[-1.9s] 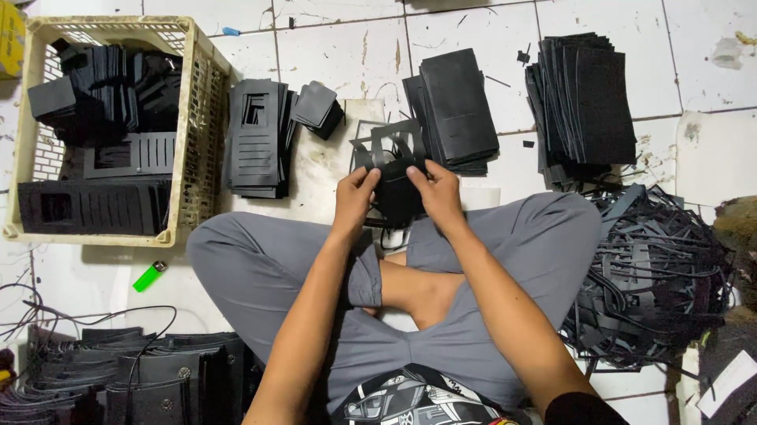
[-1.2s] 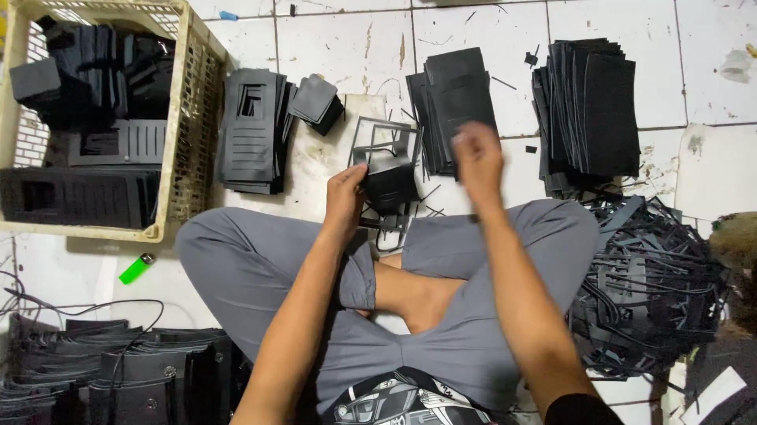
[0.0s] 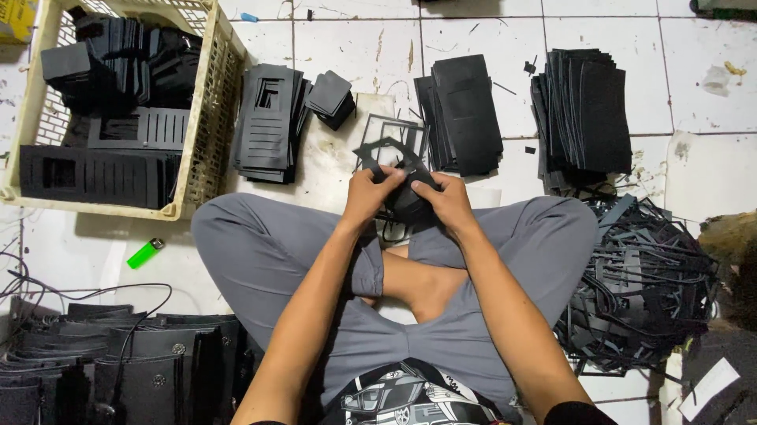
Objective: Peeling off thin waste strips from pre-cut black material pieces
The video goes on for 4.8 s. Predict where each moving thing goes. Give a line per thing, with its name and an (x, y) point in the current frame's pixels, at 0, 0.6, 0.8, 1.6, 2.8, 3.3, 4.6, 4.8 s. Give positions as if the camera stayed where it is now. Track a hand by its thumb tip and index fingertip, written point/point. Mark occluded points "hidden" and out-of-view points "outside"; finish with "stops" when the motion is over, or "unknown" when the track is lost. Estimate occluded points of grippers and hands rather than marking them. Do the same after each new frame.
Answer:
black slotted panel with window cutout: (400, 181) (396, 179) (401, 187) (398, 184) (400, 179) (395, 174) (390, 167) (386, 165)

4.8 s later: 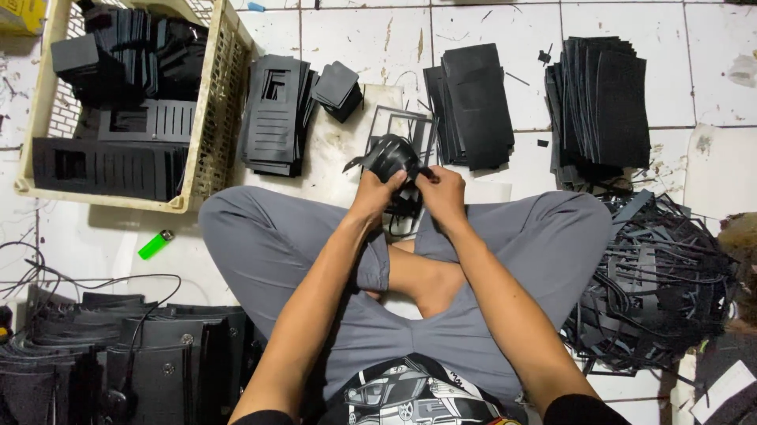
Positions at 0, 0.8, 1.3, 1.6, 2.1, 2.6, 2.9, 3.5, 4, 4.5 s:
black slotted panel with window cutout: (390, 159) (386, 155) (385, 154) (385, 152) (395, 166) (412, 167) (408, 169) (405, 167) stops
left hand: (407, 168)/(401, 167) (396, 161)/(391, 163) (398, 159)/(393, 164) (399, 161)/(391, 163) (410, 171)/(406, 184) (387, 153)/(400, 164) (391, 155)/(390, 156) (389, 161)/(390, 157) (380, 161)/(385, 153) (400, 163)/(393, 150)
right hand: (421, 180)/(421, 177) (483, 268)/(440, 263) (442, 277)/(419, 268) (420, 296)/(405, 289) (400, 213)/(408, 160) (430, 179)/(424, 155) (429, 194)/(421, 163) (414, 167)/(417, 161) (391, 194)/(395, 195) (418, 174)/(422, 160)

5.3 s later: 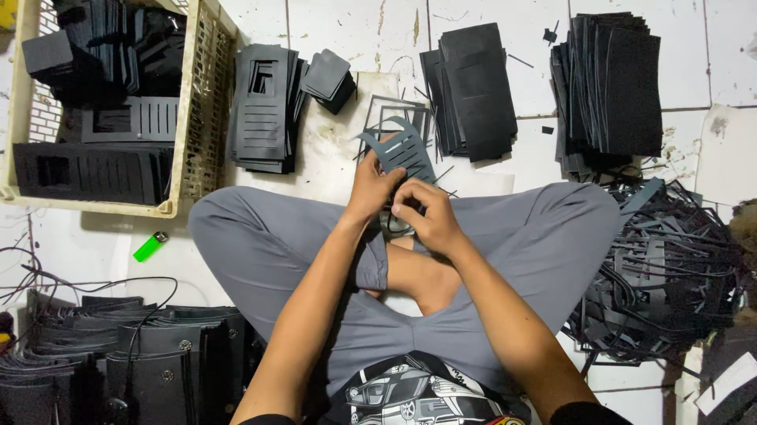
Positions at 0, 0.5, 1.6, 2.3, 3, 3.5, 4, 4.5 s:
black slotted panel with window cutout: (402, 155) (406, 155) (389, 152) (407, 167) (401, 178) (374, 171) (249, 104) (263, 93)
left hand: (408, 171)/(402, 147) (409, 179)/(406, 149) (396, 167)/(382, 148) (396, 149)/(391, 142) (384, 150)/(391, 157) (357, 167)/(354, 148) (248, 128)/(230, 110) (308, 123)/(310, 112)
right hand: (391, 208)/(396, 209) (414, 172)/(409, 177) (407, 189)/(403, 185) (419, 175)/(427, 160) (428, 173)/(424, 165) (400, 183)/(405, 159) (293, 134)/(305, 110) (460, 158)/(459, 151)

